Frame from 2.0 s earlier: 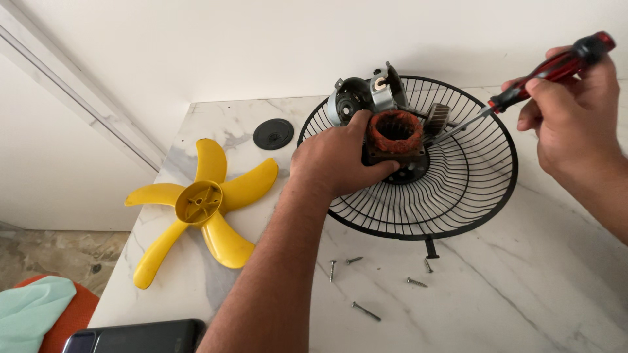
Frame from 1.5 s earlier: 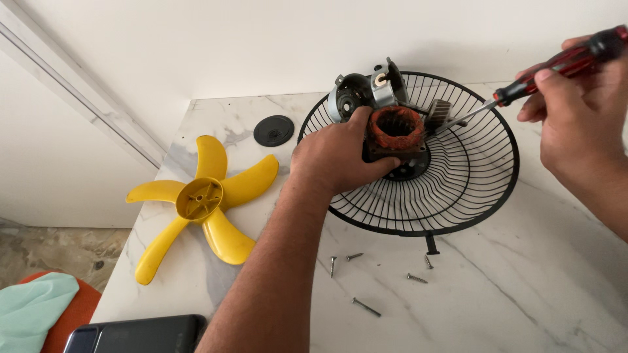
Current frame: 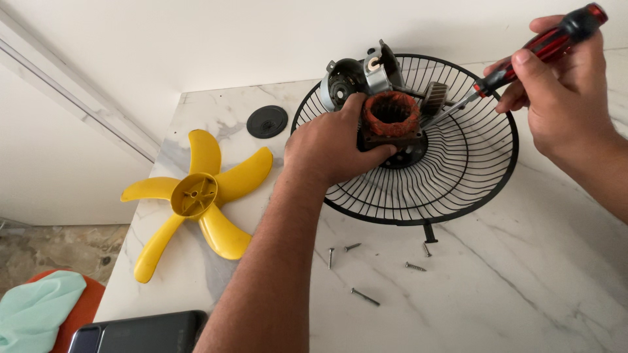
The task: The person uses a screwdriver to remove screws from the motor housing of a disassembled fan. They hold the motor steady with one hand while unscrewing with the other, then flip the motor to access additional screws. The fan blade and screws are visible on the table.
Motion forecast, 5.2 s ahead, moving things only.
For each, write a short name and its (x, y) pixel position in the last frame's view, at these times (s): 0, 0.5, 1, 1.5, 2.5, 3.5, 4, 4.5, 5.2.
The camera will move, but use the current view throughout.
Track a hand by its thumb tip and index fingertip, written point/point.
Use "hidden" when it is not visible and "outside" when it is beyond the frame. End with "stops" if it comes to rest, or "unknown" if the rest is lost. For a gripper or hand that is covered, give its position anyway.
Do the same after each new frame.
right hand: (524, 55)/(536, 33) (513, 68)/(535, 33) (514, 70)/(538, 38) (522, 80)/(536, 37) (512, 68)/(528, 42) (520, 79)/(529, 39) (512, 64)/(533, 36) (515, 60)/(534, 40) (513, 65)/(534, 42)

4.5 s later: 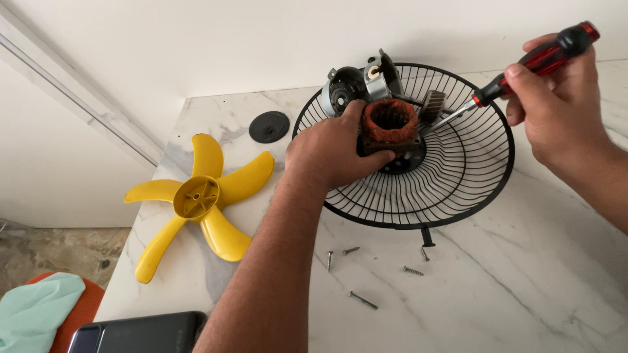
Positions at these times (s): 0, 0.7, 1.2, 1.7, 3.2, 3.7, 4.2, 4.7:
red and black screwdriver: (506, 82) (507, 81) (506, 81) (509, 73) (507, 63) (508, 64) stops
slotted silver motor end cover: (381, 77) (381, 77) (381, 77) (381, 77) (364, 39) (383, 72) (390, 111) (391, 119)
left hand: (386, 161)/(355, 101) (388, 162)/(357, 104) (388, 162)/(357, 103) (399, 158)/(359, 103) (368, 67)/(342, 49) (381, 112)/(361, 75) (392, 149)/(383, 107) (397, 158)/(374, 104)
right hand: (512, 70)/(531, 51) (510, 75)/(531, 53) (509, 70)/(528, 52) (524, 63)/(535, 52) (527, 53)/(550, 37) (534, 50)/(545, 45) (533, 53)/(543, 47) (537, 55)/(546, 47)

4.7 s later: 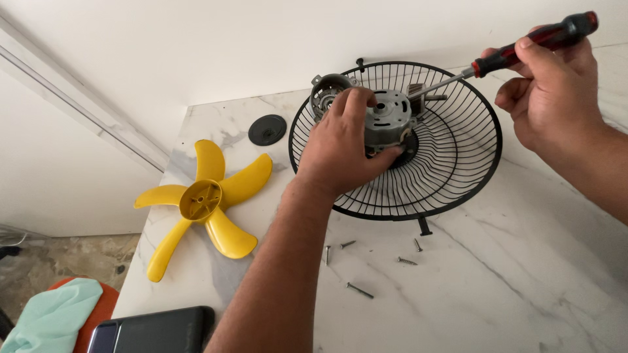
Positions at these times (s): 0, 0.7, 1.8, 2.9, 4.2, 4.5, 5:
red and black screwdriver: (501, 59) (504, 60) (504, 57) (506, 74) (503, 92) (505, 83) (507, 75)
left hand: (393, 153)/(368, 101) (380, 146)/(369, 98) (389, 142)/(380, 87) (400, 153)/(363, 96) (406, 156)/(354, 100) stops
right hand: (527, 44)/(537, 36) (528, 42)/(531, 38) (530, 40)/(531, 41) (543, 48)/(533, 43) (521, 42)/(519, 50) (540, 36)/(531, 55) (543, 33)/(530, 58)

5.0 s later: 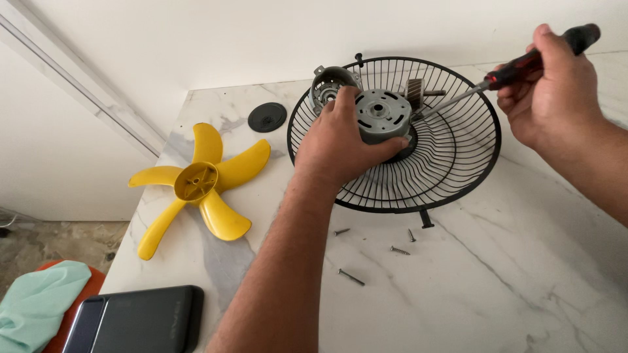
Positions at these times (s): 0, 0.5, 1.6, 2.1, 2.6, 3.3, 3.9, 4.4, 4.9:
red and black screwdriver: (506, 76) (496, 72) (503, 66) (501, 65) (498, 66) (505, 67) (496, 74) (499, 77) (499, 86)
right hand: (544, 34)/(530, 59) (532, 54)/(512, 46) (515, 49)/(510, 44) (529, 52)/(515, 40) (528, 58)/(533, 31) (523, 46)/(546, 36) (537, 58)/(532, 42) (547, 59)/(526, 52) (559, 55)/(516, 65)

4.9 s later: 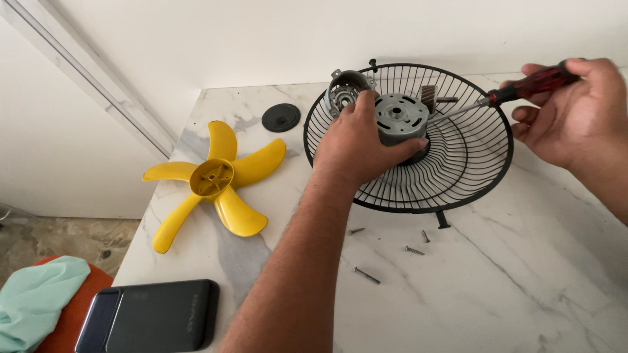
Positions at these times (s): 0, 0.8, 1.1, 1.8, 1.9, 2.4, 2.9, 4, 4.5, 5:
right hand: (571, 65)/(528, 74) (539, 67)/(549, 58) (552, 68)/(555, 54) (563, 64)/(545, 80) (563, 70)/(548, 68) (560, 67)/(557, 58) (555, 68)/(561, 59) (554, 74)/(562, 56) (559, 80)/(558, 56) (563, 83)/(568, 50)

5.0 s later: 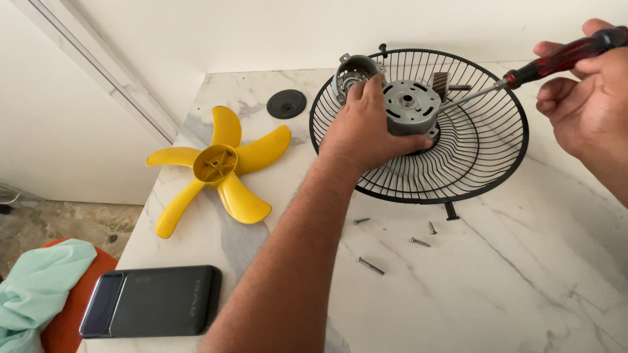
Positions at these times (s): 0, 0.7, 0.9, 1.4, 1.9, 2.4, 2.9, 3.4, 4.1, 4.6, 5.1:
left hand: (434, 149)/(374, 72) (410, 156)/(415, 75) (409, 155)/(414, 74) (408, 153)/(413, 73) (409, 154)/(413, 75) (412, 152)/(415, 74) (410, 153)/(413, 75) (410, 155)/(406, 77) (410, 153)/(400, 80) (411, 153)/(395, 79) (410, 154)/(388, 72)
right hand: (583, 72)/(591, 38) (575, 62)/(570, 62) (565, 57)/(573, 59) (576, 57)/(568, 58) (580, 63)/(572, 52) (582, 68)/(574, 50) (574, 62)/(573, 45) (579, 66)/(567, 62) (580, 44)/(565, 61) (572, 47)/(562, 80) (566, 63)/(566, 63)

